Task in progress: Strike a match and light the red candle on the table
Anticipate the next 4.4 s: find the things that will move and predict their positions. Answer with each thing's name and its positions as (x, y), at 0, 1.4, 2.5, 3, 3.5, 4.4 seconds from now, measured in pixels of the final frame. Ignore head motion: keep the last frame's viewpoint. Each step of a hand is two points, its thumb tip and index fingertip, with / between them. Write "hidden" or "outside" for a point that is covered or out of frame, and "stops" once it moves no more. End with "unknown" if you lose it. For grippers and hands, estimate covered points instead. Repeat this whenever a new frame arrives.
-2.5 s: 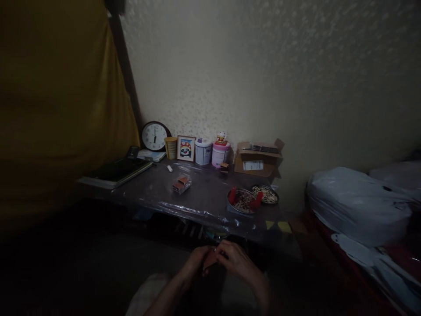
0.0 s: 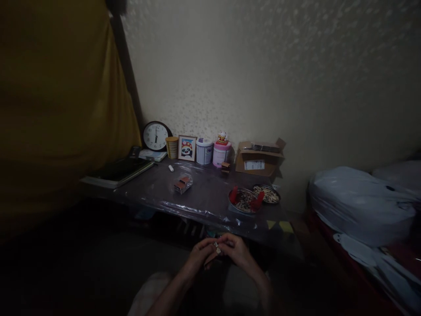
small orange matchbox: (212, 254) (211, 246) (208, 241) (208, 241) (208, 241) (208, 244)
left hand: (217, 245)/(219, 244) (212, 239)/(214, 231) unknown
right hand: (218, 245)/(217, 244) (230, 229)/(231, 232) (210, 251)/(212, 232) (211, 252)/(212, 233) (211, 252)/(211, 234) (211, 253)/(210, 237)

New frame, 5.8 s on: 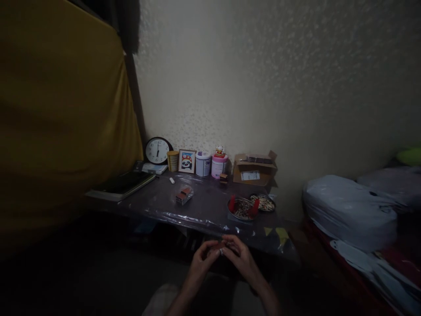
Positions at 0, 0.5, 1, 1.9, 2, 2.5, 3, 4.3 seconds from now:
wooden matchstick: hidden hidden hidden (228, 233) (226, 235) (222, 240) (230, 236) (236, 233)
left hand: (219, 250)/(219, 244) (221, 250)/(220, 243) (220, 250)/(220, 243) (213, 243)/(215, 238) (213, 244)/(215, 238) (214, 247)/(214, 243) (219, 243)/(221, 240) (216, 239)/(218, 236)
right hand: (223, 248)/(223, 239) (224, 249)/(223, 240) (224, 248)/(223, 241) (232, 233)/(230, 232) (231, 233)/(228, 232) (226, 242)/(223, 243) (235, 241)/(231, 240) (240, 240)/(236, 239)

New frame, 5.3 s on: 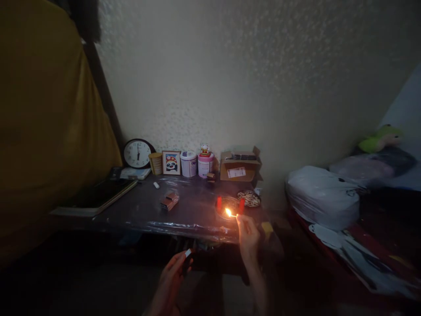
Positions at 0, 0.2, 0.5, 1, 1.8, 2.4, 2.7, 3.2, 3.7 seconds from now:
wooden matchstick: (233, 215) (232, 213) (230, 210) (225, 202) (223, 197) stops
right hand: (240, 219)/(237, 221) (238, 216)/(236, 217) (235, 212)/(233, 213) (229, 204)/(229, 205) (226, 199)/(226, 200) stops

